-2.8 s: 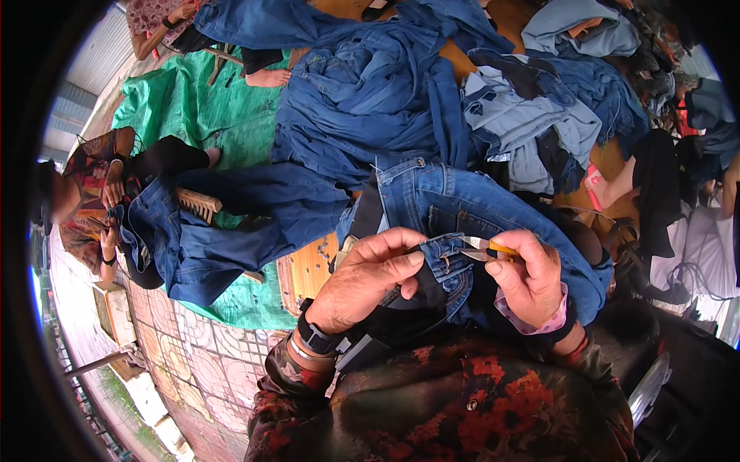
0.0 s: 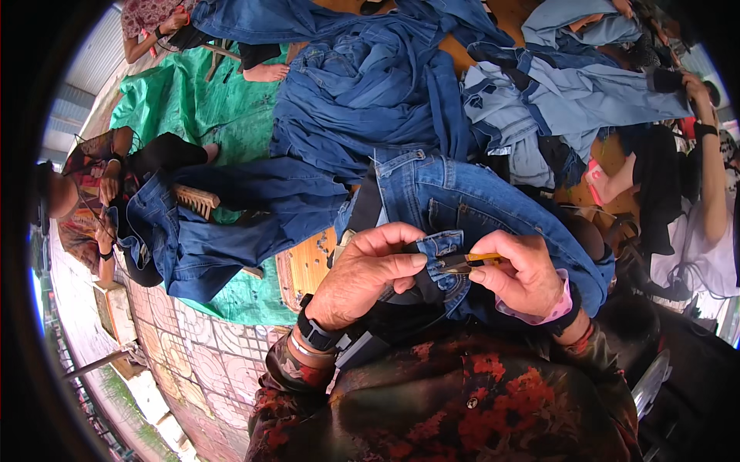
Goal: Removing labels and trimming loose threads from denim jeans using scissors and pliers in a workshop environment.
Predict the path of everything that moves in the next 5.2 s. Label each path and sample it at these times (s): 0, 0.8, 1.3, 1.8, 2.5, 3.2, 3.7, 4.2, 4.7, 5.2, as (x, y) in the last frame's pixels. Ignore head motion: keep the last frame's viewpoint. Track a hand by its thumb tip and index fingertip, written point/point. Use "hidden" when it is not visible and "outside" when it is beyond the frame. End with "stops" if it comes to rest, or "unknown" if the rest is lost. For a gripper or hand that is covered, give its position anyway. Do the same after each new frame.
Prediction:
yellow-handled thread snips: (472, 262) (474, 266) (474, 266) (474, 267) (476, 265) (481, 248) (482, 248) (468, 248) (466, 249) (504, 236)
left hand: (423, 257)/(428, 245) (424, 256)/(429, 241) (424, 260)/(428, 239) (425, 261)/(429, 240) (425, 255)/(429, 241) (427, 261)/(433, 243) (428, 262)/(433, 244) (432, 268)/(437, 251) (434, 270)/(440, 255) (430, 262)/(436, 249)
right hand: (472, 274)/(480, 261) (474, 281)/(483, 262) (474, 281)/(485, 264) (475, 283)/(485, 266) (477, 278)/(486, 262) (479, 263)/(491, 247) (479, 267)/(487, 246) (469, 262)/(481, 242) (465, 263)/(479, 247) (502, 249)/(509, 235)

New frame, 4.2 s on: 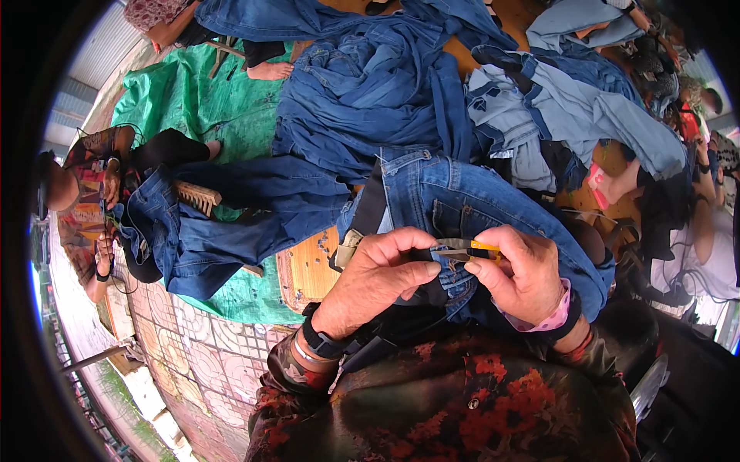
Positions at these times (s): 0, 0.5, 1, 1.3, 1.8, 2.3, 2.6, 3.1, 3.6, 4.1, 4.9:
yellow-handled thread snips: (472, 249) (469, 251) (507, 238) (493, 244) (486, 236) (487, 252) (487, 247) (505, 241) (446, 232) (455, 222) (466, 205)
blue jeans with black waistband: (476, 223) (475, 223) (475, 222) (478, 223) (477, 221) (475, 219) (475, 219) (478, 218) (511, 242) (526, 236) (537, 248)
left hand: (436, 268)/(440, 251) (437, 271)/(443, 256) (434, 263)/(439, 250) (435, 257)/(438, 246) (440, 255)/(445, 249) (440, 257)/(443, 247) (441, 257)/(445, 247) (440, 259)/(445, 245) (417, 259)/(424, 242) (437, 255)/(442, 245) (437, 223)/(432, 214)
right hand: (472, 263)/(484, 243) (469, 264)/(482, 248) (505, 251)/(512, 238) (480, 261)/(482, 239) (477, 252)/(486, 231) (482, 265)/(498, 244) (481, 263)/(493, 247) (502, 251)/(505, 244) (436, 247)/(428, 247) (444, 237)/(438, 244) (452, 226)/(455, 246)

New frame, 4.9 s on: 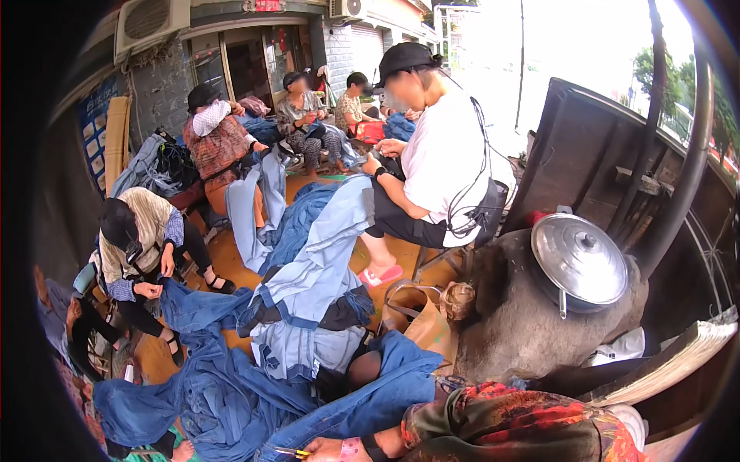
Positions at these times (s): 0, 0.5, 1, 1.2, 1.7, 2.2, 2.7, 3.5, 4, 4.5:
yellow-handled thread snips: (296, 453) (301, 458) (312, 448) (322, 457) (319, 459) (317, 458) (319, 454) outside stops
blue jeans with black waistband: (353, 413) (345, 426) (316, 436) (314, 438) (312, 439) (311, 438) (307, 442) (297, 459) stops
right hand: outside outside (314, 457)/(318, 460) (328, 460)/(327, 451) outside/(325, 451) (323, 461)/(324, 451) (323, 455)/(325, 450) outside stops

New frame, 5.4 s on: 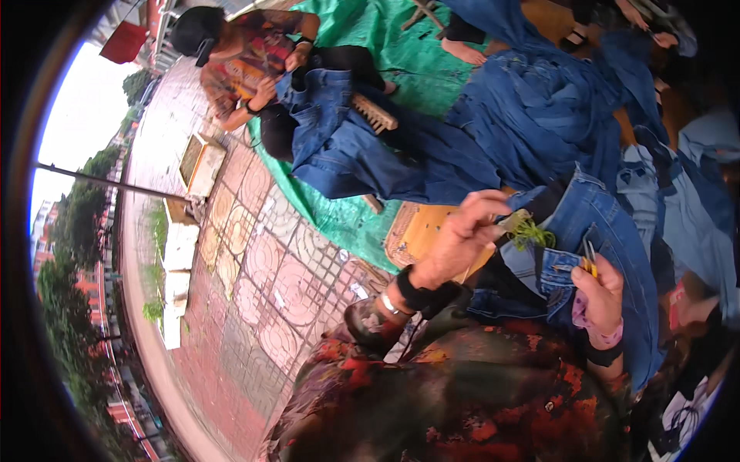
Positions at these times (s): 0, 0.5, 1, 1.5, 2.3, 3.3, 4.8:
yellow-handled thread snips: (590, 264) (620, 249) (614, 263) (609, 262) (599, 271) (614, 254) (600, 280)
blue jeans with black waistband: (584, 240) (590, 239) (610, 239) stops
left hand: (500, 231)/(510, 214) (575, 270)/(582, 262) (581, 263)/(586, 257) (579, 264)/(585, 257) (573, 263)/(579, 255) (572, 261)/(580, 253) (576, 251)/(579, 254)
right hand: (575, 273)/(575, 270) (604, 260)/(606, 250) (610, 273)/(623, 264) (602, 272)/(613, 262) (597, 281)/(608, 270) (613, 268)/(613, 268) (598, 292)/(610, 279)

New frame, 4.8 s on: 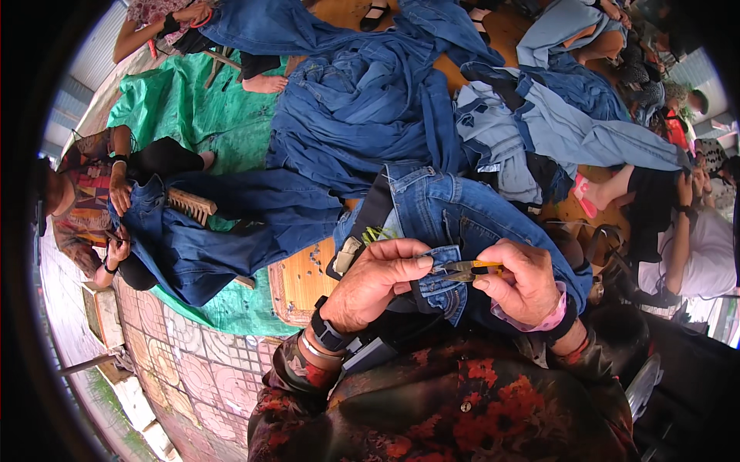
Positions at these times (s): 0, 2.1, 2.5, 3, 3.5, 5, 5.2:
yellow-handled thread snips: (473, 269) (496, 234) (497, 282) (483, 295) (483, 294) (491, 299) (487, 300)
blue jeans with black waistband: (460, 228) (465, 239) stops
left hand: (425, 260)/(433, 257) (445, 305)/(451, 289) (445, 279)/(454, 277) (445, 272)/(450, 283) (444, 270)/(449, 283) (451, 268)/(455, 280) (453, 271)/(456, 283)
right hand: (476, 283)/(485, 262) (477, 260)/(480, 258) (502, 290)/(507, 272) (486, 312)/(500, 290) (486, 307)/(498, 290) (496, 309)/(506, 295) (491, 311)/(503, 295)

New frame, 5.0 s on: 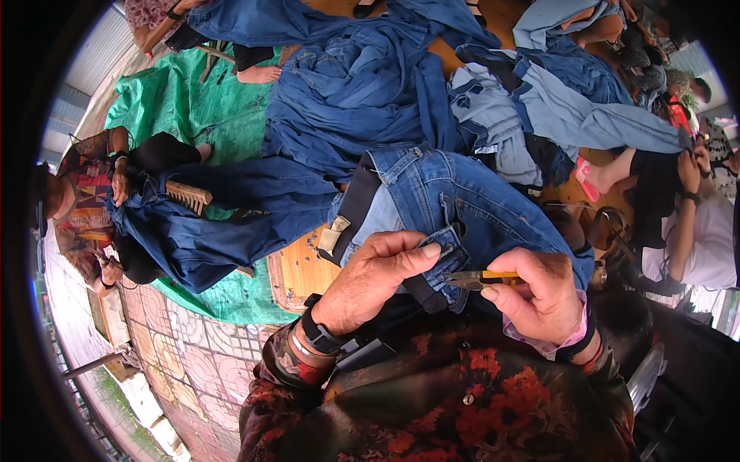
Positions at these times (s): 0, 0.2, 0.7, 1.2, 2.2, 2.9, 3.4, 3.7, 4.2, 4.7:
yellow-handled thread snips: (482, 278) (479, 279) (477, 277) (508, 261) (534, 222) (541, 249) (484, 308) (350, 240) (347, 230) (394, 202)
blue jeans with black waistband: (454, 215) (456, 216) (455, 215) (455, 212) (458, 213) (469, 216) (478, 245) (494, 233) (495, 230) (502, 231)
green string bundle: hidden hidden hidden hidden (397, 228) (420, 247) (379, 240) (343, 229) (338, 235) (373, 222)
left hand: (437, 244)/(444, 258) (439, 248)/(445, 262) (436, 248)/(442, 262) (431, 252)/(443, 252) (368, 216)/(379, 214) (416, 318)/(414, 313) (397, 303)/(396, 247) (362, 299)/(377, 268) (365, 275)/(373, 243) (383, 254)/(388, 239)
right hand: (488, 289)/(498, 274) (483, 291)/(495, 274) (479, 290)/(494, 273) (508, 271)/(517, 258) (521, 239)/(522, 233) (523, 267)/(526, 267) (448, 322)/(448, 312) (346, 257)/(367, 229) (348, 257)/(346, 227) (378, 229)/(371, 219)

